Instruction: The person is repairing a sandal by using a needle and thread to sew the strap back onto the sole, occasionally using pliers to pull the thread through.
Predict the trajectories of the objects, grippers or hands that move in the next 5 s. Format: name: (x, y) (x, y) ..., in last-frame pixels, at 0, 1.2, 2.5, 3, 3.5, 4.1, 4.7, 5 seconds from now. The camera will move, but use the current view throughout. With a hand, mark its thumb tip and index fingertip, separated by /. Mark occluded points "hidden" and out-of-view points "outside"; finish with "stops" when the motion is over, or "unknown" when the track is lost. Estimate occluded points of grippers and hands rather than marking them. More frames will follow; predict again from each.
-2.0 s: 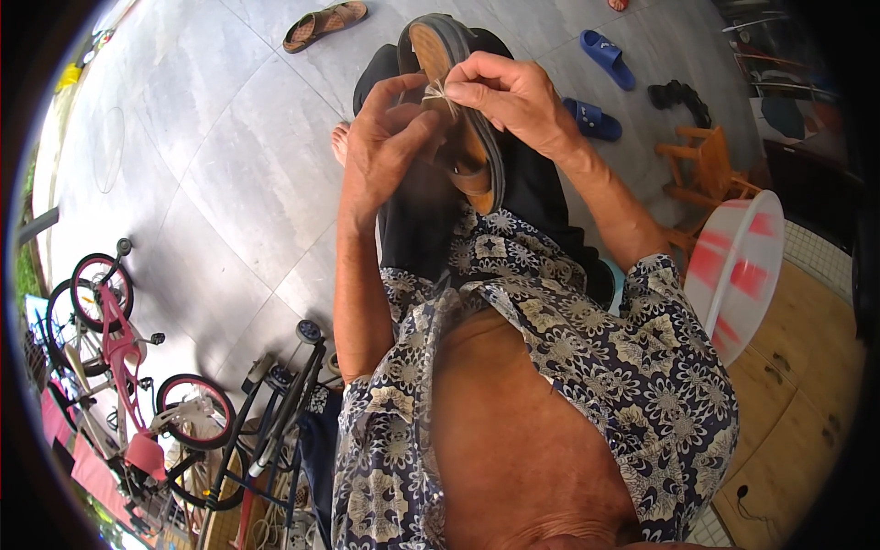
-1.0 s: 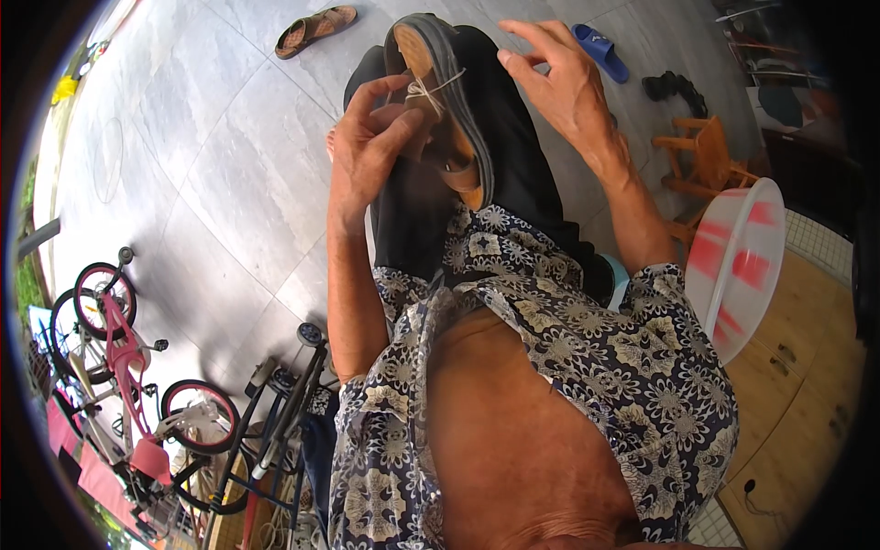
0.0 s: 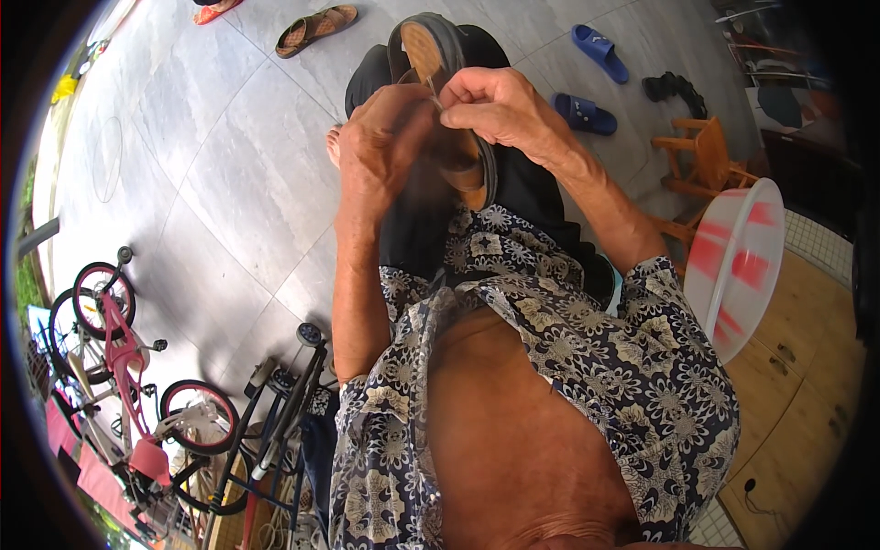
brown sandal with dark sole: (443, 99) (437, 101) (442, 116) stops
off-white thread: (436, 100) (414, 94) (415, 97) (429, 99) (425, 98) (421, 98) (430, 98) (430, 95)
left hand: (426, 111)/(424, 93) (412, 109)/(394, 90) (416, 111)/(402, 92) (416, 110)/(417, 91) stops
right hand: (446, 118)/(448, 115) (432, 116)/(434, 114) (430, 106)/(439, 100) (447, 97)/(445, 87) (441, 102)/(444, 93) (437, 100)/(441, 89) (438, 95)/(427, 77) (440, 90)/(440, 82)

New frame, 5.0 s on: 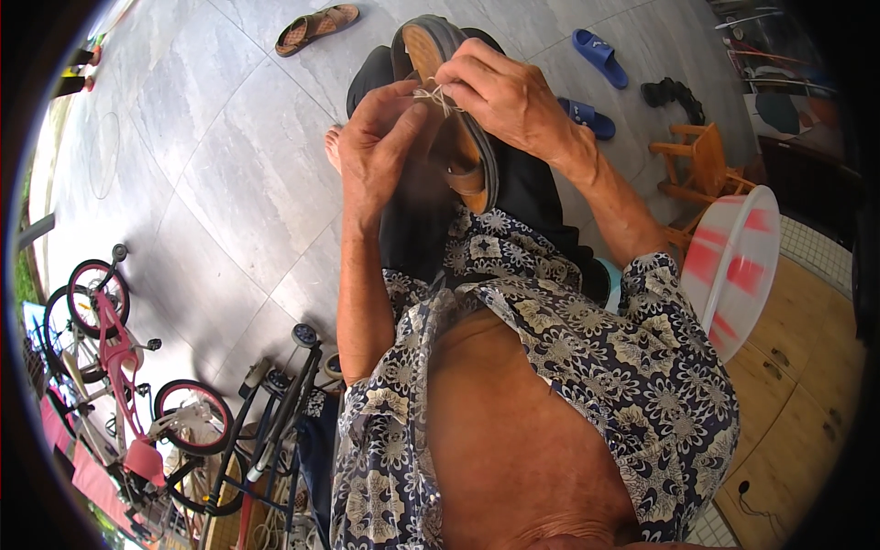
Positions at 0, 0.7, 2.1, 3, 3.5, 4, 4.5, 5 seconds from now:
brown sandal with dark sole: (451, 118) (452, 115) (442, 124) (437, 114) (433, 123) (434, 114) (437, 112) (442, 108)
off-white thread: (436, 96) (441, 94) (421, 110) (431, 120) (421, 116) (427, 113) stops
left hand: (421, 111)/(417, 87) (427, 109)/(429, 94) (421, 120)/(416, 112) (416, 130)/(411, 117) (419, 131)/(413, 105) (422, 129)/(415, 98) (432, 135)/(434, 112) (403, 117)/(406, 108)
right hand: (446, 92)/(447, 84) (460, 75)/(447, 54) (434, 110)/(442, 100) (454, 108)/(449, 96) (437, 103)/(444, 98) (443, 131)/(447, 112) (446, 129)/(448, 132) (449, 128)/(453, 125)

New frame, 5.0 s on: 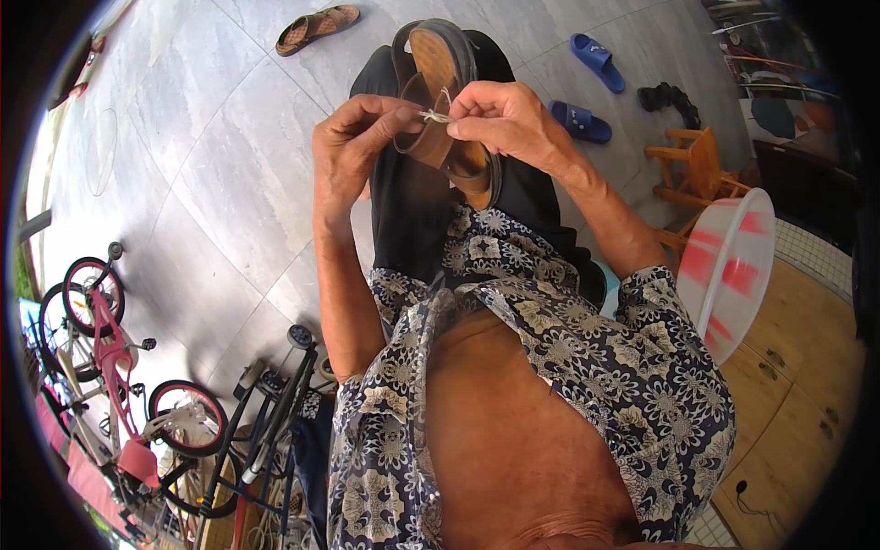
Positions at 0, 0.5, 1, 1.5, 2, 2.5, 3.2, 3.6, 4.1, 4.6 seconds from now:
off-white thread: (435, 117) (442, 113) (434, 116) (426, 110) (421, 125) (427, 123) (439, 117) (459, 107) (460, 131) (441, 125)
left hand: (406, 117)/(409, 108) (438, 128)/(441, 103) (416, 112)/(422, 108) (391, 102)/(392, 97) (324, 129)/(336, 128) (300, 131)/(308, 118) (386, 137)/(365, 110) (444, 139)/(424, 108) (440, 137)/(444, 116) (401, 145)/(402, 135)
right hand: (452, 129)/(455, 126) (460, 122)/(453, 121) (456, 141)/(459, 134) (452, 126)/(456, 119) (448, 132)/(450, 120) (476, 119)/(479, 115) (467, 106)/(469, 107) (485, 93)/(476, 89) (507, 126)/(494, 124) (451, 112)/(455, 110)

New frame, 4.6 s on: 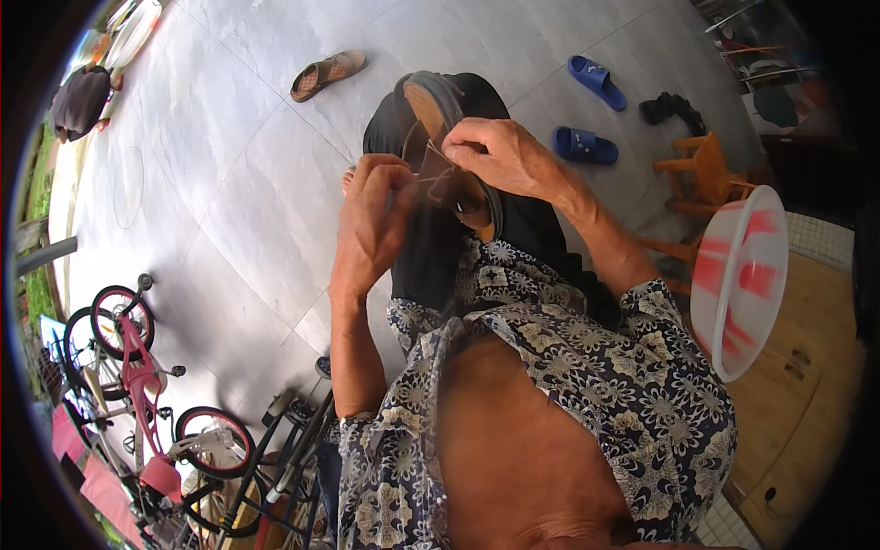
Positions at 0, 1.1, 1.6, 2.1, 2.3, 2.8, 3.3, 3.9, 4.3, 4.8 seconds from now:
brown sandal with dark sole: (447, 151) (447, 151) (447, 151) (447, 151) (447, 151) (437, 161) (244, 113) (342, 158) (354, 173) (411, 154)
off-white thread: (437, 168) (446, 154) (458, 198) (490, 238) (476, 261) (418, 309) stops
green-handled pliers: hidden hidden hidden hidden hidden (509, 113) (509, 113) (500, 131) (503, 140) (399, 29)
left hand: (407, 188)/(407, 179) (366, 199)/(358, 195) (442, 276)/(439, 271) (444, 295)/(447, 280) (414, 233)/(404, 210) (416, 175)/(412, 188) (216, 196)/(218, 173) (311, 241)/(314, 209) (332, 258)/(337, 232) (380, 221)/(392, 196)
right hand: (449, 154)/(454, 151) (500, 131)/(496, 144) (453, 242)/(452, 260) (526, 218)/(527, 230) (516, 277)/(512, 253) (536, 149)/(536, 154) (491, 158)/(505, 160) (496, 158)/(511, 162) (504, 166)/(514, 169) (465, 90)/(464, 114)

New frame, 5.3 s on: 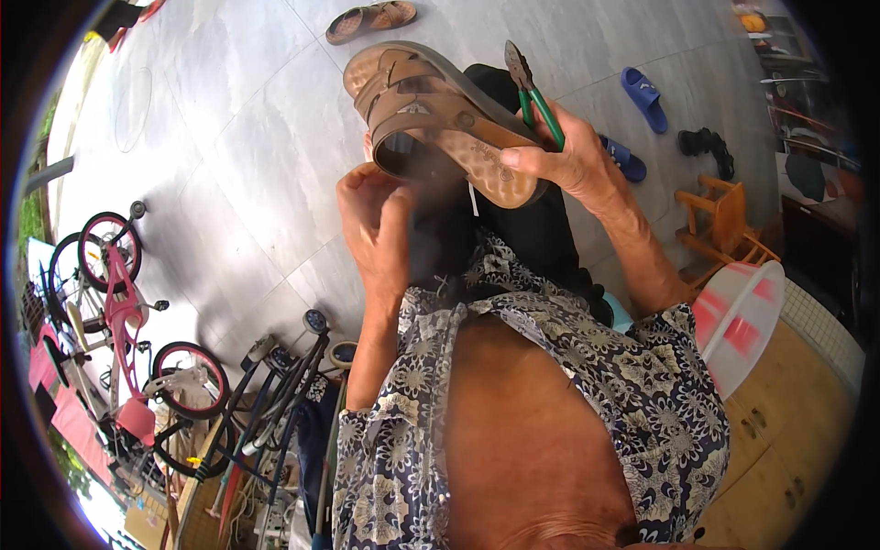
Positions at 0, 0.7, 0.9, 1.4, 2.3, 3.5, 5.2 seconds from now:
brown sandal with dark sole: (443, 124) (437, 126) (432, 115) (424, 107) (422, 96) (414, 93) (331, 237)
green-handled pliers: (528, 91) (488, 104) (525, 76) (515, 146) (499, 136) (450, 125) (519, 186)
left hand: (400, 192)/(383, 170) (410, 175)/(423, 175) (418, 167)/(428, 163) (434, 158)/(449, 161) (439, 139)/(449, 137) (434, 141)/(446, 140) (298, 325)/(303, 285)
right hand: (509, 157)/(513, 126) (502, 129)/(497, 118) (523, 93)/(529, 106) (522, 158)/(536, 154) (532, 151)/(539, 140) (449, 132)/(453, 117) (502, 197)/(505, 200)

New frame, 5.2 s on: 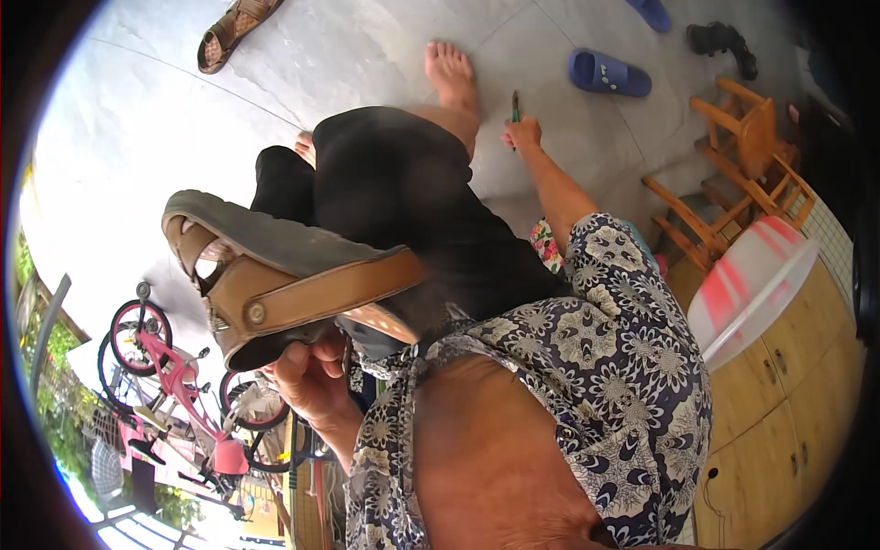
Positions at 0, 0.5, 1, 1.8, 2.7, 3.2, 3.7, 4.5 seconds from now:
brown sandal with dark sole: (296, 275) (307, 162) (330, 89) (338, 60) (279, 63) (274, 62) (275, 70) (281, 74)
off-white thread: (407, 252) (407, 252) (407, 252) (407, 229) (314, 151) (322, 132) (338, 278) (423, 326)
green-handled pliers: (516, 110) (489, 117) hidden hidden hidden hidden hidden hidden
left hand: (297, 348)/(296, 312) (295, 225)/(309, 228) (297, 137)/(315, 127) (308, 103)/(322, 95) (295, 107)/(315, 107) (297, 107)/(309, 114) (293, 113)/(312, 125) (289, 129)/(309, 136)
right hand: (502, 125)/(506, 128) (505, 96)/(513, 110) (406, 217)/(408, 207) (411, 220)/(412, 212) (328, 138)/(330, 126) (346, 105)/(346, 100) (364, 271)/(356, 257) (480, 472)/(435, 471)

